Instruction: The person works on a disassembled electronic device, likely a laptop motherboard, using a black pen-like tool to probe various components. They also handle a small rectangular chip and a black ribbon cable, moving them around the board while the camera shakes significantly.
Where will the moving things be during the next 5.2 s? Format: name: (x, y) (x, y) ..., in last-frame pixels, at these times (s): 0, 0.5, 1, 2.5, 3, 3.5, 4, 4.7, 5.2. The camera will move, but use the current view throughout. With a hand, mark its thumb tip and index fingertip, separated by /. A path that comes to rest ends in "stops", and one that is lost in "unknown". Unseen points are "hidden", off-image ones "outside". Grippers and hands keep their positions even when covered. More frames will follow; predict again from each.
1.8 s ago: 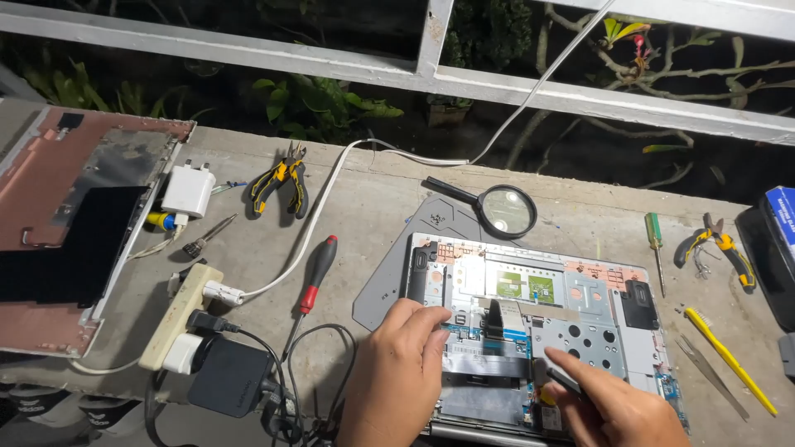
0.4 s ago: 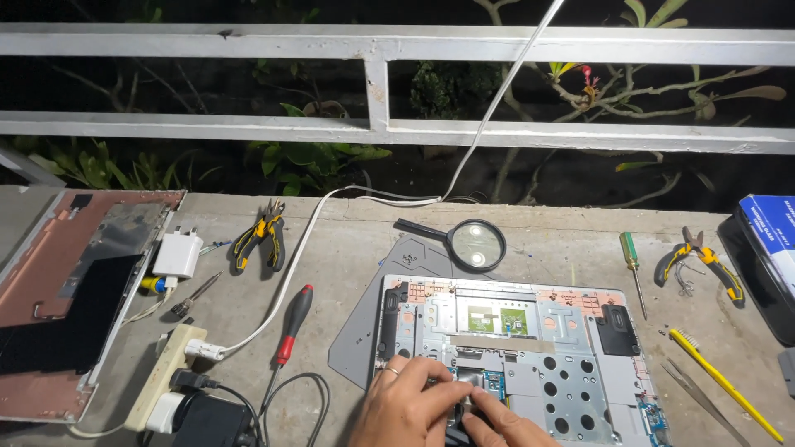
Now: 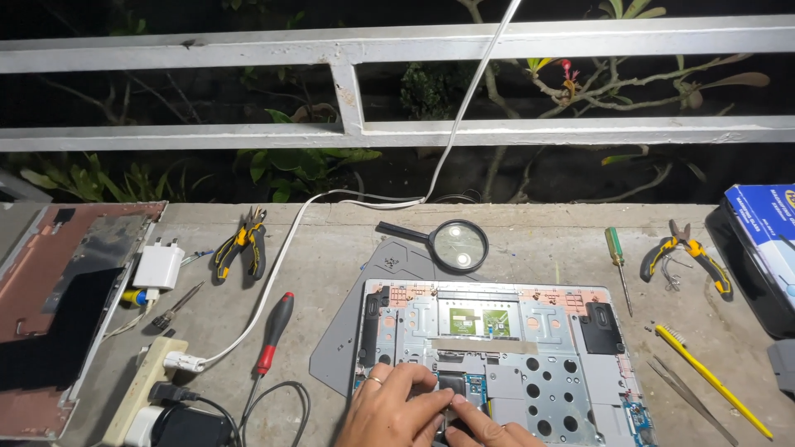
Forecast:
black precision screwdriver: (465, 430) (563, 388) (653, 354) (708, 358) (653, 287) (631, 286) (612, 297) (620, 290) (622, 287)
left hand: (442, 409)/(452, 395) (444, 421)/(451, 398) (444, 417)/(451, 396) (465, 405)/(444, 400) (478, 412)/(462, 395) (476, 413)/(461, 400) (474, 413)/(461, 403) (461, 403)/(450, 399) (461, 403)/(449, 401)
right hand: outside/(447, 427) (552, 394)/(548, 362) (651, 366)/(644, 331) (688, 358)/(699, 344) (630, 296)/(667, 253) (604, 301)/(635, 256) (587, 303)/(602, 279) (597, 303)/(608, 272) (600, 302)/(612, 269)

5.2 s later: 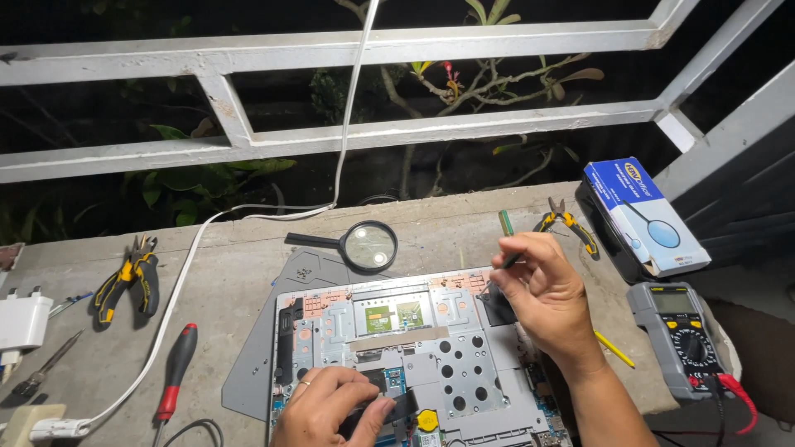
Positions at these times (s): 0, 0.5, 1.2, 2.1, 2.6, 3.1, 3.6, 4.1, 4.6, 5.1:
black precision screwdriver: (509, 261) (473, 285) hidden (540, 251) (535, 249) (539, 247) (519, 256) (502, 267) (509, 273) (518, 273)
right hand: (494, 277)/(499, 246) (485, 284)/(472, 282) (446, 309)/(454, 312) (511, 274)/(518, 252) (507, 275)/(517, 253) (510, 271)/(520, 248) (494, 283)/(503, 261) (488, 286)/(485, 268) (481, 289)/(482, 279) (484, 291)/(485, 277)

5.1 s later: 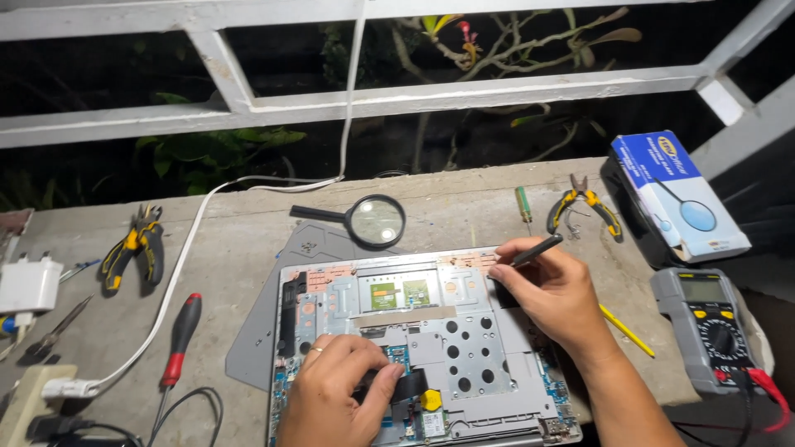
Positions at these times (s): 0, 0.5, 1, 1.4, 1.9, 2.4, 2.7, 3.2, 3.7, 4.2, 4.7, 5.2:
black precision screwdriver: (532, 253) (532, 246) (538, 243) (534, 245) (527, 244) (514, 253) (519, 250) (515, 251) (520, 244) (516, 239) (519, 239) (528, 248)
black ribbon cable: (409, 386) (405, 388) (398, 394) (401, 393) (399, 393) (398, 403) stops
right hand: (494, 271)/(496, 256) (498, 272)/(501, 251) (503, 270)/(506, 242) (501, 271)/(504, 247) (501, 272)/(503, 241) (498, 274)/(494, 249) (500, 273)/(497, 247) (500, 273)/(493, 258) (503, 267)/(494, 264) (499, 269)/(510, 212) (502, 270)/(531, 206) (531, 251)/(536, 207)

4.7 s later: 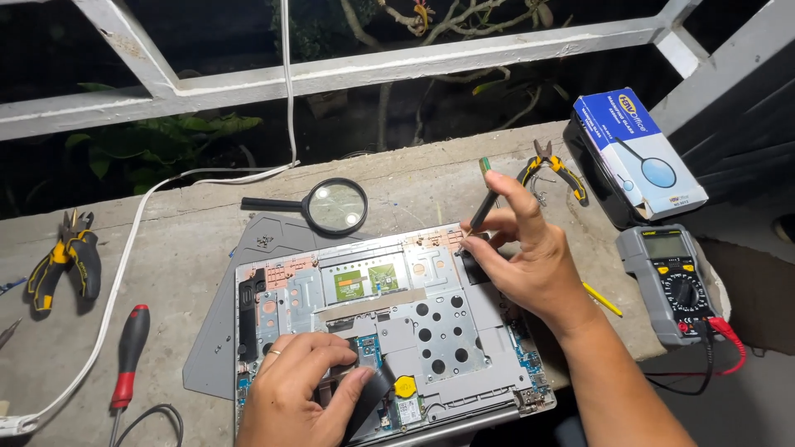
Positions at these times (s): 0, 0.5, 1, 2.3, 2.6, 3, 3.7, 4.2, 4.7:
black precision screwdriver: (481, 214) (489, 223) (493, 223) (488, 228) (497, 225) (502, 228) (495, 221) stops
black ribbon cable: (370, 397) (373, 395) (372, 396) (374, 397) (372, 402) (374, 400) (344, 401) stops
left hand: (366, 370)/(353, 362) (367, 370)/(354, 363) (367, 370)/(354, 363) (367, 371)/(353, 361) (362, 373)/(352, 369) (365, 375)/(355, 367) (220, 387)/(235, 383) (193, 381)/(209, 380) (201, 370)/(220, 371)
right hand: (467, 247)/(490, 178) (494, 226)/(495, 179) (491, 228)/(497, 179) (466, 245)/(469, 207) stops

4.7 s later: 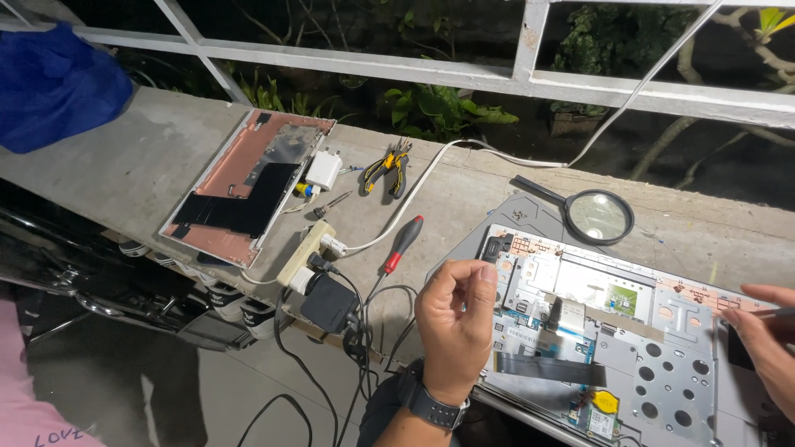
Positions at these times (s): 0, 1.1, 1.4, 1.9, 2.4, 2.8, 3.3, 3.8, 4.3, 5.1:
black precision screwdriver: (773, 313) (788, 297) (789, 300) (792, 301) outside outside outside outside outside outside
left hand: (488, 272)/(494, 280) (509, 276)/(512, 282) (511, 276)/(515, 283) (509, 276)/(512, 283) (499, 270)/(504, 277) (494, 270)/(498, 275) (500, 273)/(504, 277) stops
right hand: (727, 308)/(739, 288) (727, 309)/(738, 288) (726, 309)/(738, 295) (727, 316)/(751, 281) (742, 323)/(747, 276) (737, 312)/(745, 293) (731, 311)/(746, 294) (744, 310)/(762, 289) (756, 309)/(769, 287) (737, 313)/(751, 281)

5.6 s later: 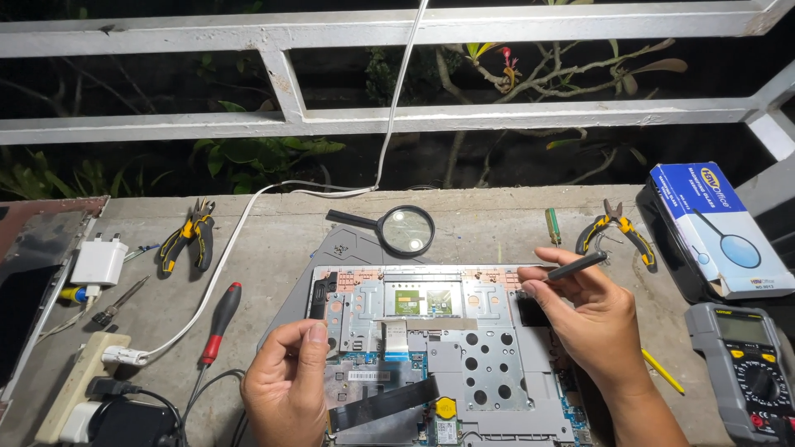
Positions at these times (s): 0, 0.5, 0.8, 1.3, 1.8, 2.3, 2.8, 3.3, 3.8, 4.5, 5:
black precision screwdriver: (571, 267) (617, 235) (689, 200) (605, 213) (567, 194) (601, 187) (622, 278) (615, 281) (600, 303) (608, 324) (615, 326)
left hand: (319, 330)/(325, 331) (317, 329)/(322, 327) (304, 325)/(311, 321) (310, 324)/(319, 321) (311, 327)/(321, 322) (315, 327)/(325, 323) (350, 339)/(354, 336) stops
right hand: (528, 286)/(537, 252) (569, 239)/(566, 237) (628, 207)/(620, 210) (564, 225)/(561, 229) (542, 211)/(540, 219) (568, 200)/(560, 210) (585, 295)/(613, 252) (582, 297)/(649, 249) (569, 324)/(609, 271) (577, 341)/(615, 296) (583, 346)/(619, 297)

